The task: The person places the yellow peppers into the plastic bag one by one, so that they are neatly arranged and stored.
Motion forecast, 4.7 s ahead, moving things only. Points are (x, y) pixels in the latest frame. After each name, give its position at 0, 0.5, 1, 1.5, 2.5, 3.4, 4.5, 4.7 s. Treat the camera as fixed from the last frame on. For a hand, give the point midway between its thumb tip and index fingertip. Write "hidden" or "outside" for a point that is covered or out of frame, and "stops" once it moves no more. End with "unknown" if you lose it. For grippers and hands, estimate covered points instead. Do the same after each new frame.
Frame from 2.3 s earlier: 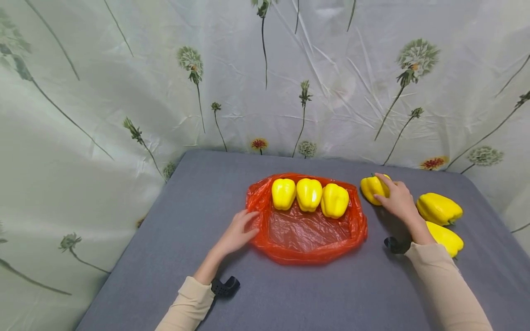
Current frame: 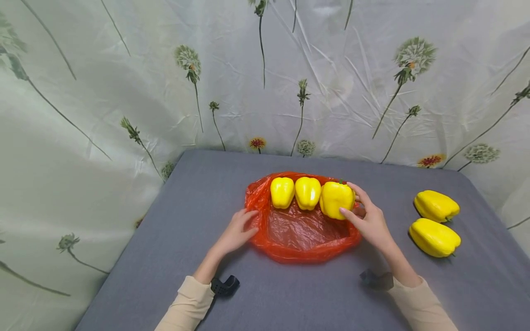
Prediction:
yellow bell pepper: (337, 200) (319, 211) (298, 222) (286, 226) (279, 225) stops
right hand: (343, 198) (322, 209) (299, 218) (287, 221) (285, 224) (290, 222) (367, 209) (387, 207)

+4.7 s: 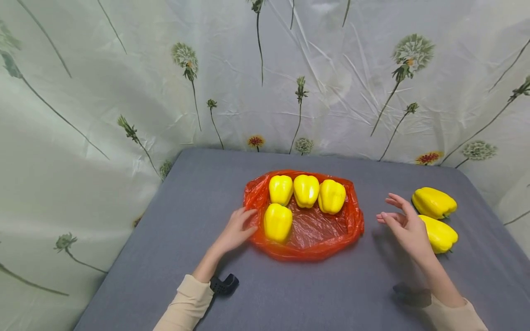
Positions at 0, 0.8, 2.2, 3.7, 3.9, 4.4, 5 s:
yellow bell pepper: (435, 234) (432, 235) (425, 234) (395, 217) (390, 216) (373, 214) (353, 213)
right hand: (384, 205) (434, 226) (434, 228) (402, 213) (397, 211) (378, 209) (356, 212)

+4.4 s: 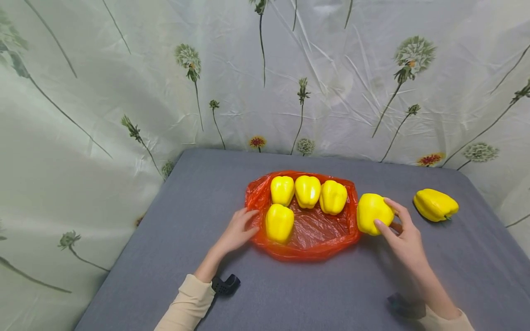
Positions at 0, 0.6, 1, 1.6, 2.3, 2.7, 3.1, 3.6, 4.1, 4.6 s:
yellow bell pepper: (374, 214) (354, 214) (337, 217) (319, 222) (312, 226) stops
right hand: (380, 210) (358, 213) (339, 217) (319, 221) (312, 227) (311, 228) (309, 228) (316, 224) (342, 216) (381, 206)

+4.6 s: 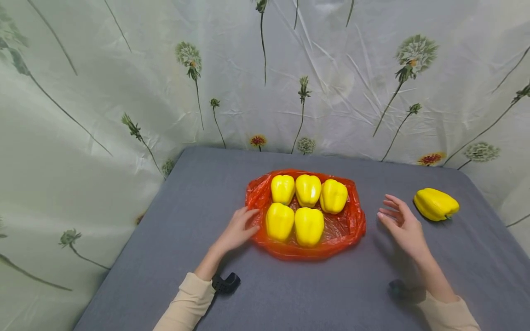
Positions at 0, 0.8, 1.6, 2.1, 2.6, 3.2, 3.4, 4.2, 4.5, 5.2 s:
yellow bell pepper: (436, 204) (436, 204) (436, 203) (433, 202) (427, 200) (420, 199) (416, 199) (387, 200) (377, 203) (350, 212)
right hand: (382, 206) (435, 199) (452, 202) (447, 198) (439, 194) (431, 194) (426, 194) (395, 198) (384, 200) (356, 210)

